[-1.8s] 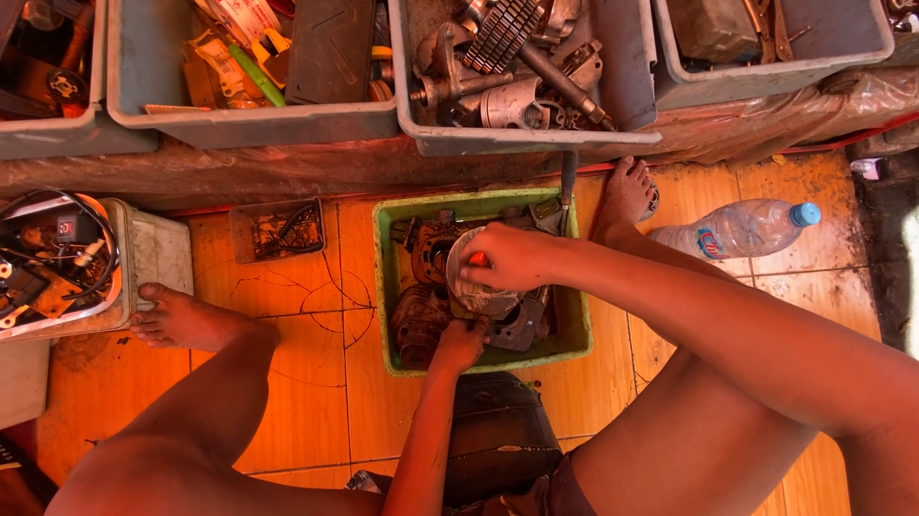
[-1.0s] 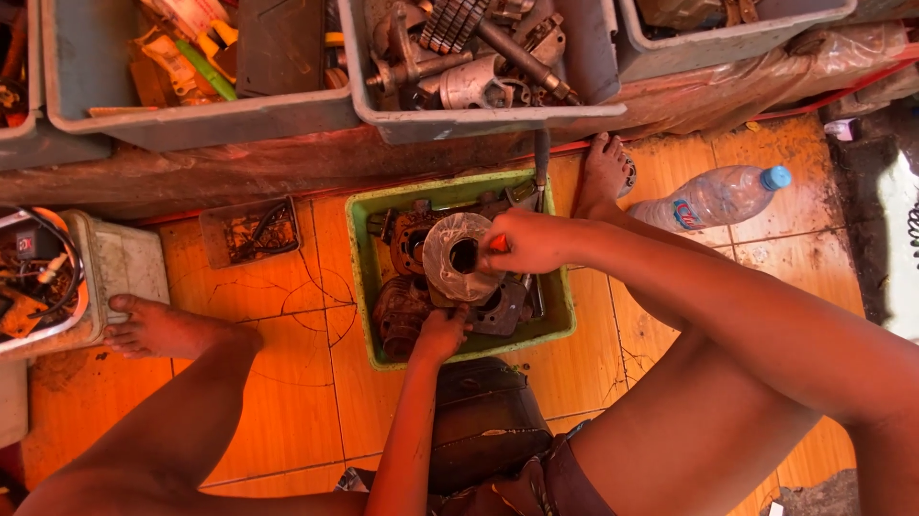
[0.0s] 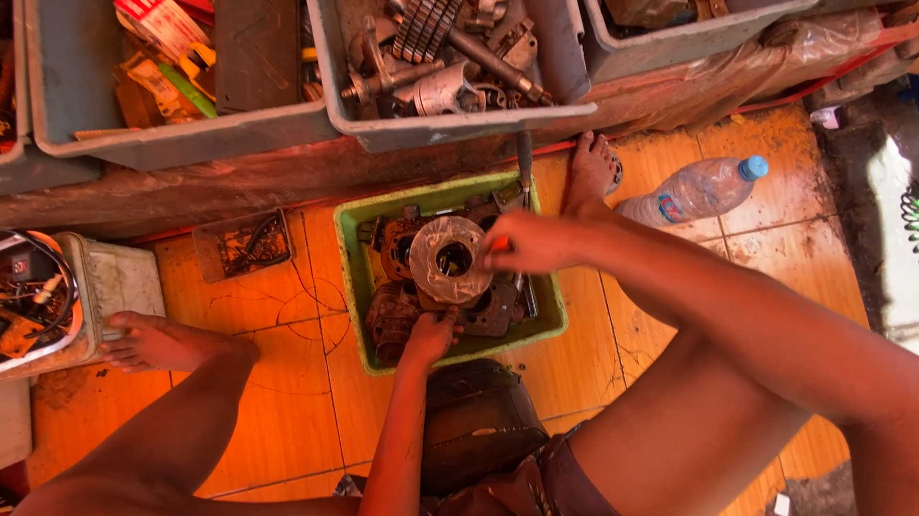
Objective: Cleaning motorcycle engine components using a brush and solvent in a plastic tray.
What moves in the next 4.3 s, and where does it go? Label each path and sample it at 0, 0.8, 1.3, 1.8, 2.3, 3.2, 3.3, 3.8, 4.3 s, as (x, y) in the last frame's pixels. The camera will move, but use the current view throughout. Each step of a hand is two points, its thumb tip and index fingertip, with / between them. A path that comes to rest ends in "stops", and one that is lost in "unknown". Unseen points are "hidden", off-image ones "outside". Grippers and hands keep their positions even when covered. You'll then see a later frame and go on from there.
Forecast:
orange-handled brush: (497, 247) (487, 212) (460, 218) (450, 217) (447, 231) (466, 227) (465, 252) (465, 242) (457, 274)
left hand: (459, 303)/(441, 316) (460, 305)/(445, 317) (458, 305)/(452, 322) (457, 306)/(461, 329) (458, 305)/(462, 332) (459, 304)/(458, 320) (460, 303)/(453, 319) stops
right hand: (488, 260)/(483, 256) (474, 222)/(473, 221) (450, 216)/(453, 217) (440, 230)/(441, 230) (444, 246)/(445, 247) (466, 229)/(459, 228) (460, 255)/(456, 252) (460, 251)/(462, 251) (461, 277)/(456, 277)

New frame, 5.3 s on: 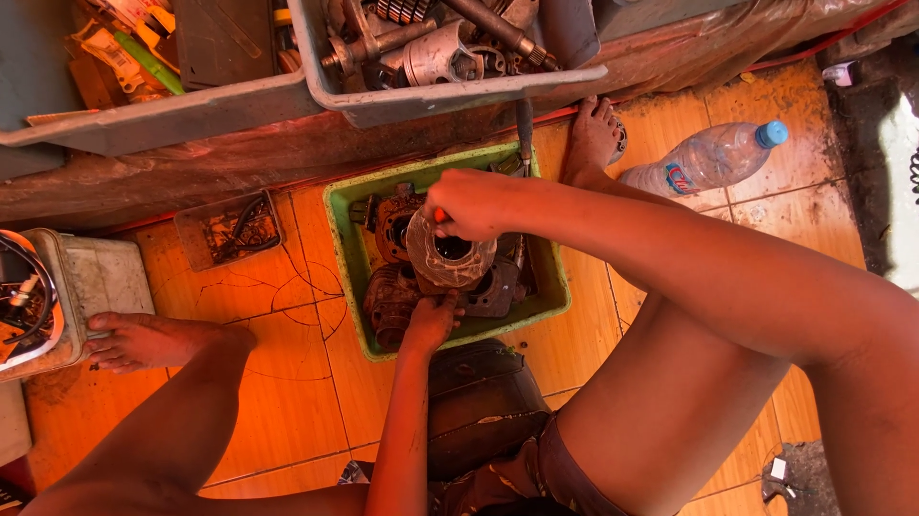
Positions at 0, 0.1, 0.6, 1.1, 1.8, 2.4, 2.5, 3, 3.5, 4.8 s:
orange-handled brush: (439, 218) (457, 238) (450, 239) (447, 237) (452, 229) (439, 250) (432, 259) (430, 295) (433, 306) (395, 268)
left hand: (457, 287)/(449, 302) (459, 288)/(450, 303) (460, 286)/(452, 302) (459, 286)/(447, 300) (460, 287)/(447, 300) (464, 296)/(463, 310) (467, 299)/(463, 306) (451, 305)/(450, 301) (439, 294)/(440, 289) (398, 267)/(399, 272)
right hand: (441, 242)/(446, 243) (454, 254)/(456, 255) (455, 250)/(459, 253) (449, 248)/(455, 250) (443, 238)/(459, 244) (430, 260)/(434, 265) (423, 270)/(430, 276) (429, 302)/(432, 303) (426, 309)/(422, 305) (390, 269)/(416, 275)

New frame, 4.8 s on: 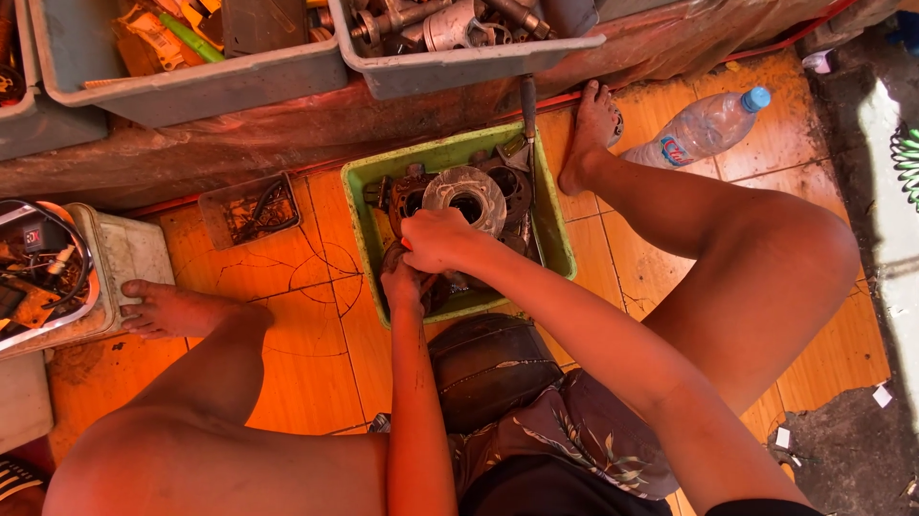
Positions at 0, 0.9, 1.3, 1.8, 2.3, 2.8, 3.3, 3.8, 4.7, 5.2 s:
orange-handled brush: (406, 244) (494, 285) (527, 269) (518, 291) (540, 265) (550, 265) (514, 290) (520, 281) (541, 260) (539, 260)
left hand: (407, 249)/(407, 257) (433, 235)/(420, 249) (455, 223)/(401, 241) (455, 235)/(405, 244) (461, 228)/(405, 241) (457, 224)/(398, 233) (461, 222)/(414, 210) (456, 227)/(429, 205) stops
right hand: (402, 245)/(427, 250) (479, 294)/(483, 291) (515, 269)/(523, 273) (500, 288)/(499, 281) (519, 267)/(519, 260) (527, 261)/(529, 261) (491, 286)/(493, 284) (510, 271)/(513, 277) (526, 257)/(530, 262) (540, 250)/(542, 260)

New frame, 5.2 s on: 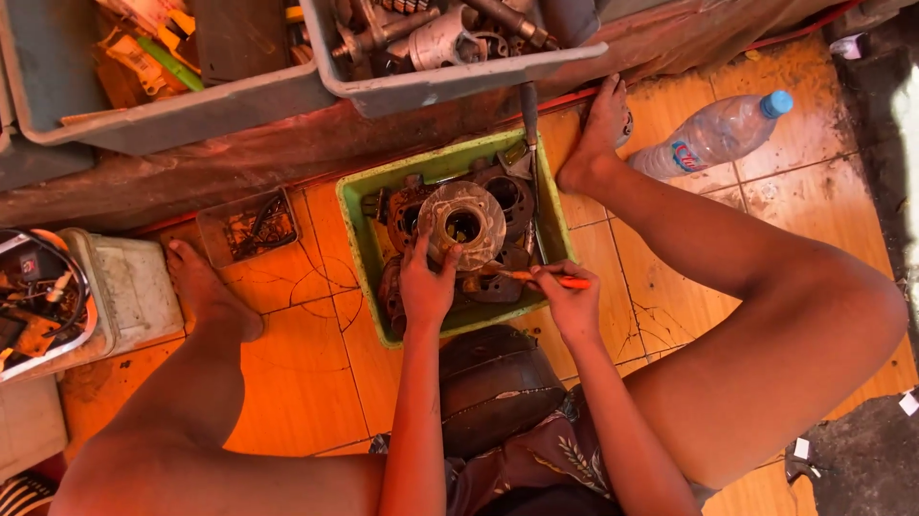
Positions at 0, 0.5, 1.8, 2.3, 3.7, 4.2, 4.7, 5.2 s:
orange-handled brush: (537, 278) (550, 268) (527, 280) (549, 286) (448, 205) (432, 211) (433, 254) (437, 225)
left hand: (458, 244)/(429, 225) (457, 244)/(426, 226) (455, 245)/(425, 226) (450, 242)/(401, 233) (374, 254)/(377, 245) (369, 257)/(373, 249) (369, 251)/(371, 249) (371, 258)/(384, 246)
right hand: (538, 268)/(540, 278) (549, 256)/(552, 270) (531, 274)/(531, 278) (546, 271)/(536, 279) (441, 207)/(442, 205) (428, 223)/(425, 217) (432, 252)/(429, 253) (442, 240)/(439, 242)

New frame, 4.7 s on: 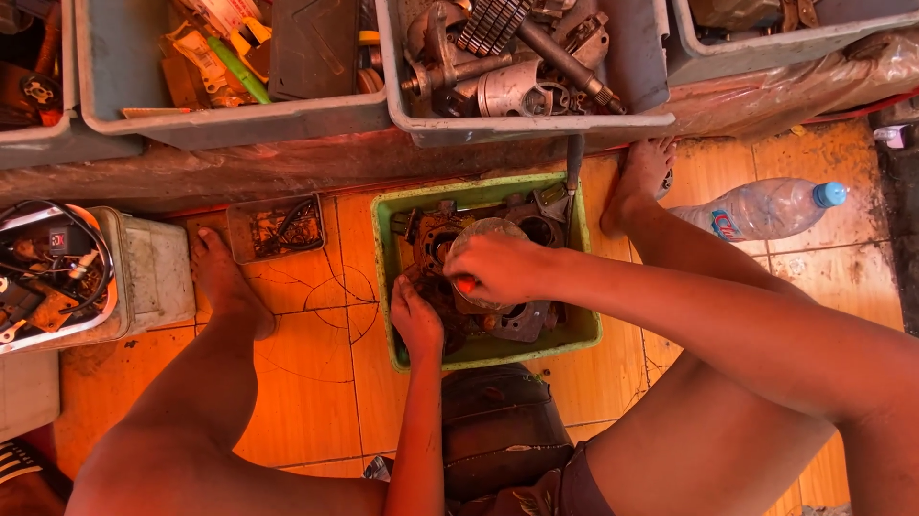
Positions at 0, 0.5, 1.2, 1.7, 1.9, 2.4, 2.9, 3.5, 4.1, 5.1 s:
orange-handled brush: (465, 285) (474, 258) (493, 205) (503, 213) (511, 216) (515, 205) (517, 211) (523, 225) (532, 242) (542, 219)
left hand: (399, 272)/(399, 266) (399, 277)/(412, 265) (404, 270)/(399, 269) (415, 270)/(409, 270) (433, 271)/(431, 268) (461, 271)/(435, 268) (472, 274)/(419, 275) stops
right hand: (465, 283)/(461, 282) (477, 273)/(473, 274) (488, 215)/(488, 211) (501, 228)/(516, 232) (505, 233)/(520, 239) (504, 223)/(508, 219) (508, 229)/(511, 235) (520, 239)/(526, 242) (526, 266)/(528, 255) (526, 246)/(529, 227)

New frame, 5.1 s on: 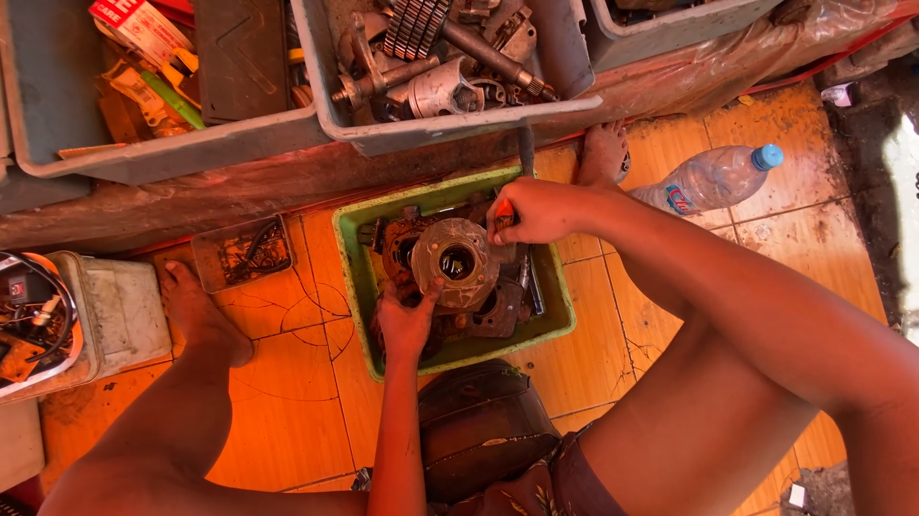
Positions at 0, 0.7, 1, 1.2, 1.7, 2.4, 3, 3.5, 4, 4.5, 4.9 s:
orange-handled brush: (504, 214) (493, 241) (494, 243) (484, 270) (487, 250) (452, 275) (427, 258) (422, 215) (425, 211) (442, 211) (460, 218)
left hand: (445, 275)/(392, 280) (446, 277)/(395, 282) (445, 277)/(393, 282) (445, 276)/(394, 282) (447, 279)/(395, 285) (403, 273)/(397, 278) (410, 275)/(399, 280) (428, 269)/(395, 281) (440, 274)/(393, 284) stops
right hand: (490, 241)/(494, 222) (496, 252)/(491, 250) (492, 258)/(495, 257) (480, 288)/(488, 283) (486, 262)/(482, 257) (443, 288)/(439, 289) (423, 274)/(429, 275) (414, 232)/(425, 235) (426, 229)/(430, 231) (441, 237)/(443, 238) (455, 239)/(459, 239)

